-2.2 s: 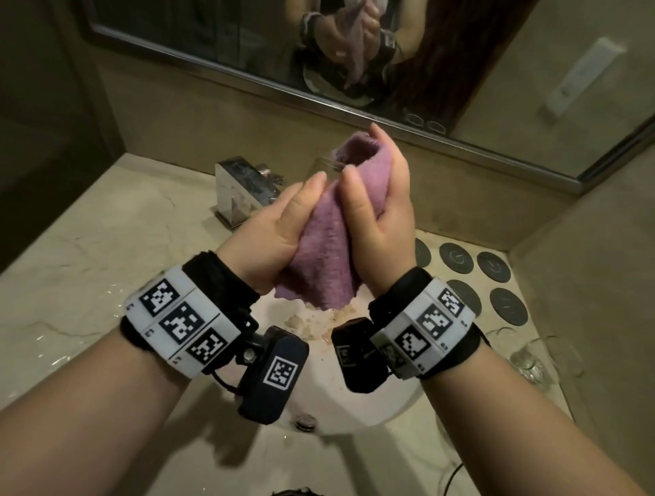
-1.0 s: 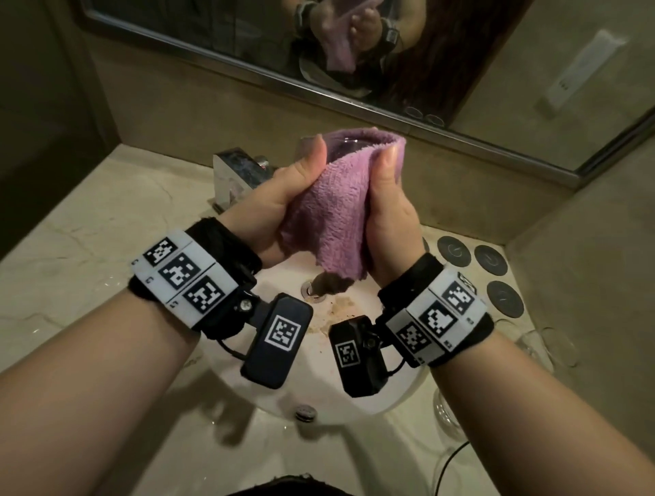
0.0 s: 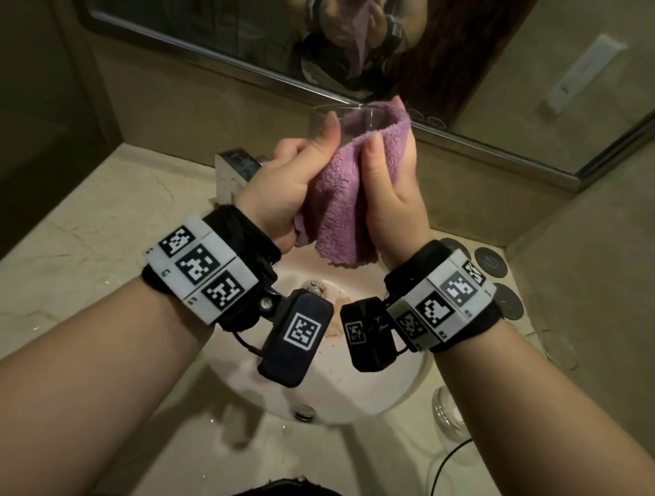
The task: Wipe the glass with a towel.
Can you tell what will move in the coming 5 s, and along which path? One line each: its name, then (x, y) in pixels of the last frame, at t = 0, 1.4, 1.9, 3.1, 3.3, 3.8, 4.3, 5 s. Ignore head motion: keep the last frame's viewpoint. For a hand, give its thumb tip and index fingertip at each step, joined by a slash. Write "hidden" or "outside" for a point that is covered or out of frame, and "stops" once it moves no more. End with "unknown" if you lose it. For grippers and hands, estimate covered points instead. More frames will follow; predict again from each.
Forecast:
purple towel: (343, 194) (340, 194) (350, 186) (350, 181) (356, 181) (407, 177) (377, 164) (384, 145)
clear drinking glass: (343, 148) (350, 148) (350, 139) (360, 140) (363, 135) (342, 186) (346, 192) (323, 162)
left hand: (345, 114)/(336, 151) (313, 91)/(359, 148) (330, 97)/(376, 135) (337, 103)/(386, 146) (349, 101)/(393, 141) (350, 211)/(355, 164) (346, 201)/(347, 176) (304, 118)/(332, 159)
right hand: (365, 135)/(386, 111) (363, 137)/(383, 110) (396, 101)/(348, 133) (382, 122)/(412, 99) (380, 112)/(407, 87) (435, 107)/(404, 145) (382, 160)/(358, 128) (382, 186)/(390, 112)

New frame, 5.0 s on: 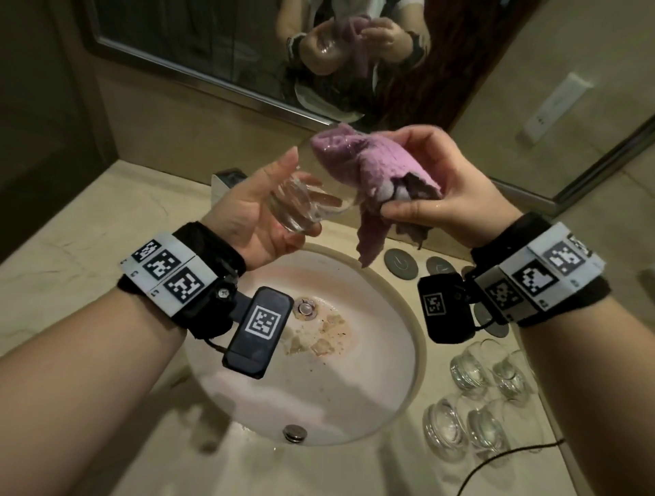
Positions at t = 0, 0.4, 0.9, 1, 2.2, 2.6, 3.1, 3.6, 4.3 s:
purple towel: (377, 176) (363, 183) (375, 197) (379, 193) (361, 198) (365, 191) (357, 183) (354, 181) (365, 182)
clear drinking glass: (319, 189) (320, 186) (349, 197) (354, 193) (345, 196) (345, 179) (338, 179) (338, 172) (346, 176)
left hand: (303, 151)/(327, 185) (307, 147)/(343, 188) (345, 169)/(331, 180) (359, 180)/(334, 177) (325, 141)/(336, 190) (339, 144)/(333, 150) (320, 139)/(319, 141) (308, 129)/(326, 165) (325, 135)/(329, 147)
right hand: (375, 214)/(382, 146) (341, 245)/(338, 174) (345, 245)/(341, 192) (360, 239)/(354, 197) (348, 233)/(339, 218) (338, 214)/(340, 209) (321, 201)/(325, 193) (330, 205)/(327, 195) (339, 208)/(341, 195)

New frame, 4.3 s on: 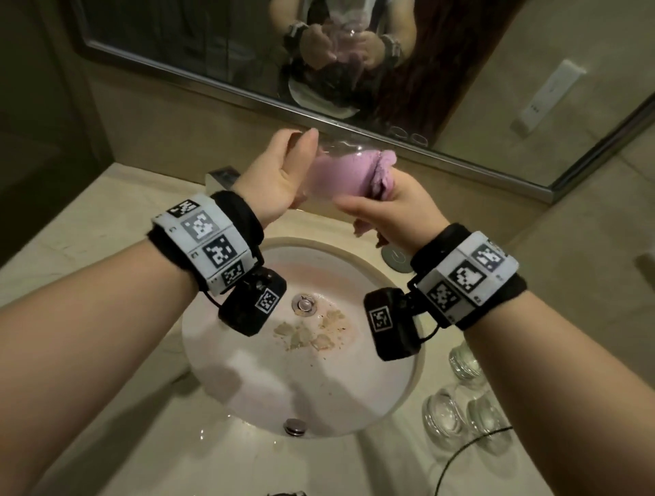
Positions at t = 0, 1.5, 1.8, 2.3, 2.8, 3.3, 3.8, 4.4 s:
purple towel: (353, 174) (369, 177) (363, 188) (374, 188) (384, 200) (359, 215) (406, 201) (362, 186)
clear drinking glass: (336, 169) (342, 173) (339, 177) (353, 179) (361, 192) (340, 201) (334, 214) (333, 212)
left hand: (312, 128)/(318, 140) (338, 156)/(324, 143) (307, 129)/(331, 189) (323, 138)/(332, 175) (345, 190)/(332, 165) (330, 168)/(317, 186) (331, 197)/(312, 191) (311, 181)/(325, 220)
right hand: (328, 200)/(330, 188) (344, 203)/(346, 193) (338, 218)/(338, 198) (347, 217)/(350, 191) (349, 218)/(356, 204) (340, 233)/(343, 227) (433, 163)/(400, 184) (363, 200)/(376, 161)

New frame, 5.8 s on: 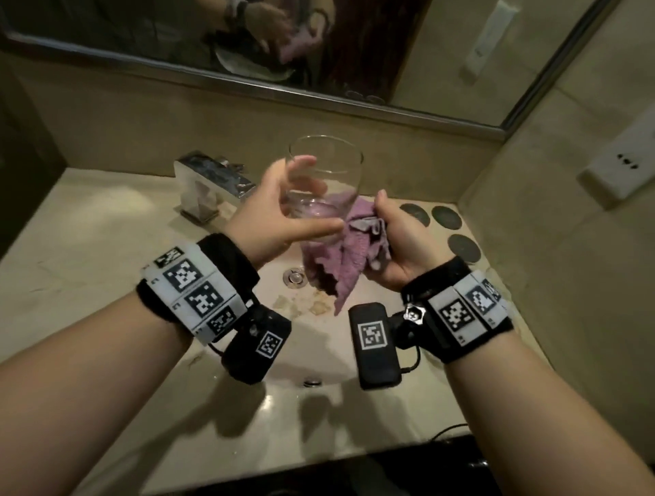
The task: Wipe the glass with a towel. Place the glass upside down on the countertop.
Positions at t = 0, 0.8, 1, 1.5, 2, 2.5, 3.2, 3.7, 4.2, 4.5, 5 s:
purple towel: (348, 251) (387, 374) (383, 380) (390, 383) (411, 393) stops
clear drinking glass: (322, 184) (379, 282) (402, 293) (451, 319) (569, 328) (567, 316) (519, 325) (518, 332) stops
clear drinking glass: (446, 338) (446, 338) (446, 338) (446, 338) (446, 338) (446, 338) (446, 338) (459, 329) (452, 318) (454, 285) (412, 203)
left hand: (351, 234)/(318, 162) (424, 325)/(375, 267) (449, 343)/(396, 280) (501, 370)/(443, 303) (614, 373)/(552, 298) (560, 324)/(545, 271) (508, 333)/(482, 292) (484, 356)/(465, 306) (480, 334)/(457, 285) (498, 283)/(437, 250) (420, 182)/(393, 191)
right hand: (375, 192)/(319, 204) (401, 423)/(382, 390) (408, 441)/(385, 383) (456, 383)/(441, 371) (590, 366)/(591, 303) (561, 328)/(596, 297) (515, 336)/(540, 307) (529, 338)/(565, 298) (550, 301)/(567, 261) (508, 276)/(499, 247) (428, 193)/(417, 177)

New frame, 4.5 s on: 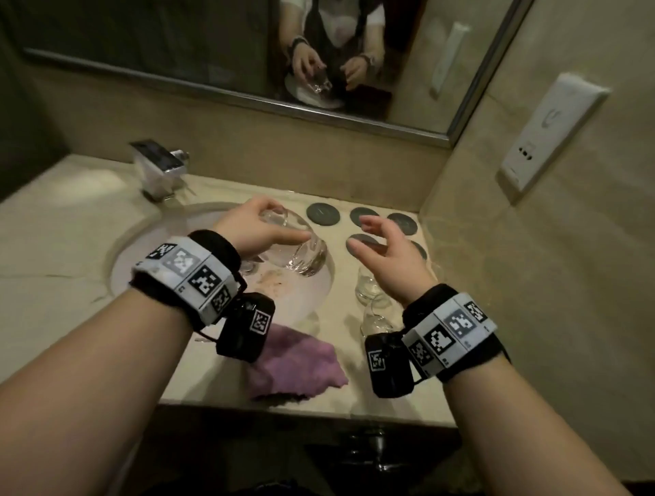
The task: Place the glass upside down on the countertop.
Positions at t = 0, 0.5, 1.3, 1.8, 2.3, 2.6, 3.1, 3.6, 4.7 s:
clear drinking glass: (297, 243) (252, 162) (321, 188) (322, 199) stops
clear drinking glass: (370, 286) (370, 286) (370, 286) (370, 286) (370, 286) (370, 286) (375, 278) (353, 200) (367, 201)
left hand: (317, 236)/(287, 212) (229, 134)/(241, 153) (269, 177)/(269, 177) (277, 193)/(277, 194) (294, 205)/(295, 205) (341, 238)/(349, 232) (371, 284)/(366, 277) (339, 186)/(338, 198) (332, 201)/(334, 201)
right hand: (343, 237)/(354, 215) (253, 149)/(274, 146) (314, 185)/(330, 169) (316, 196)/(327, 182) (315, 190)/(334, 166) (344, 195)/(361, 172) (388, 219)/(401, 200) (363, 178)/(367, 175) (364, 198)/(371, 181)

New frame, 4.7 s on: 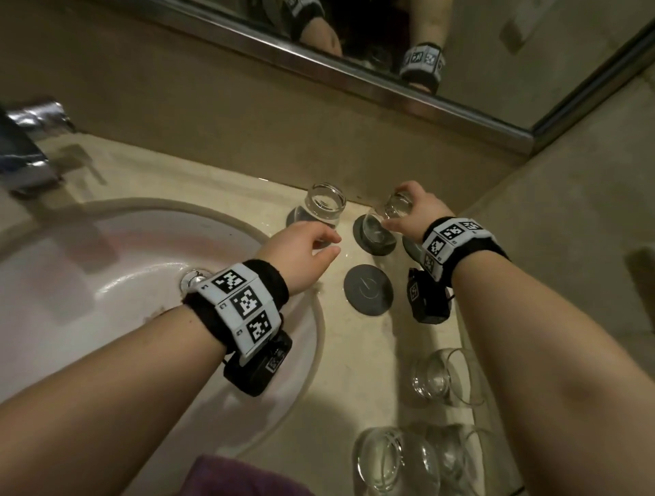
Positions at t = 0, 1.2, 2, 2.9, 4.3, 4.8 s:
clear drinking glass: (394, 462) (394, 462) (401, 342) (484, 222) (440, 238) (453, 257)
left hand: (338, 244)/(339, 237) (407, 368)/(391, 347) (358, 325)/(369, 322) (368, 249)/(370, 254) (423, 323)/(429, 313) (441, 390)/(444, 384)
right hand: (384, 221)/(397, 189) (403, 229)/(423, 195) (435, 289)/(417, 295) (472, 215)/(503, 188) (447, 251)/(468, 212) (480, 305)/(500, 261)

